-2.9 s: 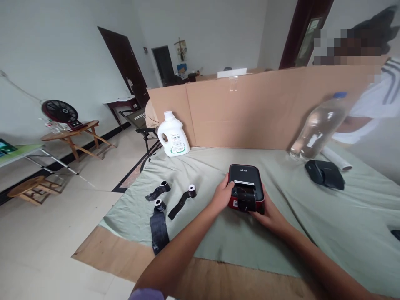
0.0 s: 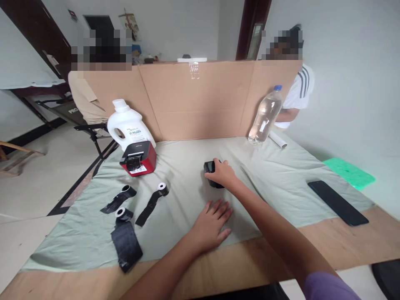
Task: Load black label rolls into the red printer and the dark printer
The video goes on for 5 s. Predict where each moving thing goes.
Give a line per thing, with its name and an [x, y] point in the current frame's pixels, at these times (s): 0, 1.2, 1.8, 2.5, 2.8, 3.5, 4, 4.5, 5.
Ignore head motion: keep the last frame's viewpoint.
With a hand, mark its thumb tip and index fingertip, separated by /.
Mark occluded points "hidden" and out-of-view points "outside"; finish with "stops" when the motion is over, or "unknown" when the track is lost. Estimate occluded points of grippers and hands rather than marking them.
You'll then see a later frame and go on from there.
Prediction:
left hand: [231, 232]/[233, 210] [203, 176]/[206, 169] [200, 181]/[204, 173] [200, 181]/[203, 172] [200, 181]/[202, 172] [200, 181]/[203, 172] [199, 179]/[205, 172] [200, 178]/[204, 169] [202, 168]/[205, 160]
right hand: [207, 174]/[214, 164] [221, 163]/[216, 163] stops

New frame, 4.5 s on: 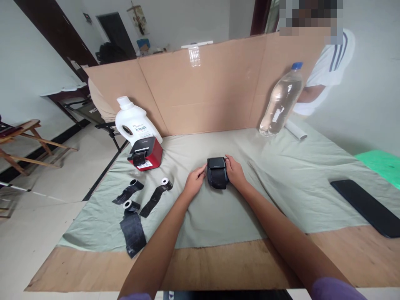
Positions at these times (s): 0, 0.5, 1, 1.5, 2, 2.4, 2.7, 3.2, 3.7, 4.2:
black label roll: [136, 184] [136, 184] [136, 184] [136, 184] [136, 184] [136, 184] [136, 184] [133, 183] [194, 161] [215, 164]
black label roll: hidden [216, 164] [219, 162] [214, 156] [137, 184] [140, 188] stops
left hand: [203, 173]/[208, 164] [206, 163]/[209, 155] [217, 166]/[219, 164] [214, 159]/[212, 157] [140, 186]/[136, 185] [140, 190]/[133, 187] [111, 203]/[110, 205] [134, 187]/[137, 178] [189, 162]/[185, 156] [219, 174]/[208, 164]
right hand: [227, 159]/[223, 156] [227, 160]/[224, 156] [227, 160]/[224, 156] [226, 160]/[223, 156] [226, 159]/[224, 156] [226, 159]/[224, 156] [226, 159]/[224, 155] [226, 159]/[224, 156] [214, 153]/[209, 151] [217, 157]/[212, 156]

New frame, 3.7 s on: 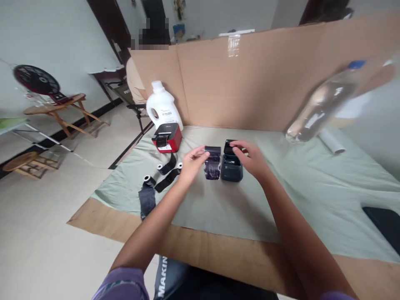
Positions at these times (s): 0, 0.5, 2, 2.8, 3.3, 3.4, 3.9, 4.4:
small dark label printer: [232, 165] [234, 165] [233, 166] [232, 167] [233, 168] [232, 167] [232, 168] [276, 153]
black label roll: [212, 153] [232, 160] [231, 163] hidden hidden hidden hidden hidden
left hand: [209, 152]/[205, 146] [235, 171]/[225, 160] [228, 177]/[230, 171] [229, 178]/[230, 171] [224, 169]/[226, 162] [222, 168]/[226, 163] [226, 168]/[221, 158] [274, 153]/[269, 150]
right hand: [235, 149]/[229, 146] [236, 154]/[230, 152] [235, 158]/[238, 143] [239, 162]/[234, 161] [238, 163]/[239, 157] [237, 163]/[239, 158] [234, 181]/[238, 162] [270, 165]/[285, 148]

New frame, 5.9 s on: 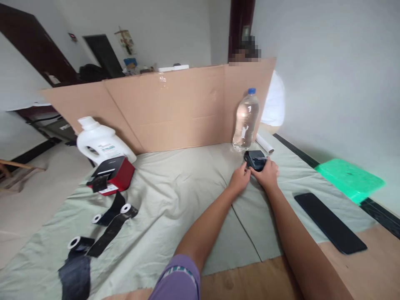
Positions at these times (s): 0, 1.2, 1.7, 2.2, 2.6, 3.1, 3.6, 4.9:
red and black label printer: [114, 176] [112, 171] [179, 179] [185, 184] stops
black label roll: hidden hidden hidden hidden hidden hidden [183, 186] [81, 188]
left hand: [249, 170]/[247, 162] [97, 174]/[101, 161] [161, 180]/[162, 163] [164, 183]/[170, 171] [170, 188]/[166, 170] [169, 188]/[167, 170] [169, 186]/[171, 174] [169, 185]/[173, 174]
right hand: [250, 166]/[266, 156] [105, 189]/[119, 160] [169, 203]/[183, 171] [177, 205]/[188, 175] [177, 204]/[187, 176] [183, 205]/[195, 174] [202, 191]/[196, 179] [83, 189]/[86, 181]

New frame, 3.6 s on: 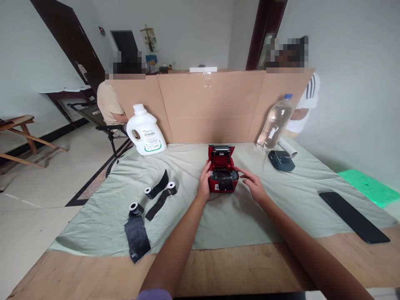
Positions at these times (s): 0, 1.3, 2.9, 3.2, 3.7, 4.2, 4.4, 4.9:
black label roll: [172, 187] [172, 187] [172, 187] [175, 184] [194, 176] [217, 167] [221, 165] [222, 167]
black label roll: [222, 173] [159, 158] [134, 189] stops
right hand: [241, 178]/[234, 168] [157, 160]/[157, 155] [157, 180]/[156, 182] [174, 186]/[171, 184] unknown

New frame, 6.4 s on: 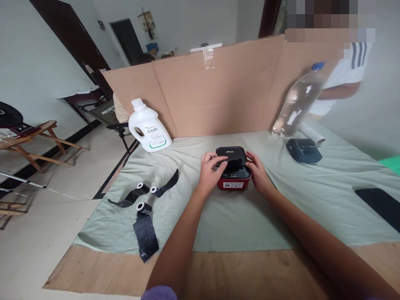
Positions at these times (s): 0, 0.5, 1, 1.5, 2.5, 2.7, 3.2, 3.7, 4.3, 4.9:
left hand: [224, 162]/[228, 158] [219, 165]/[217, 154] stops

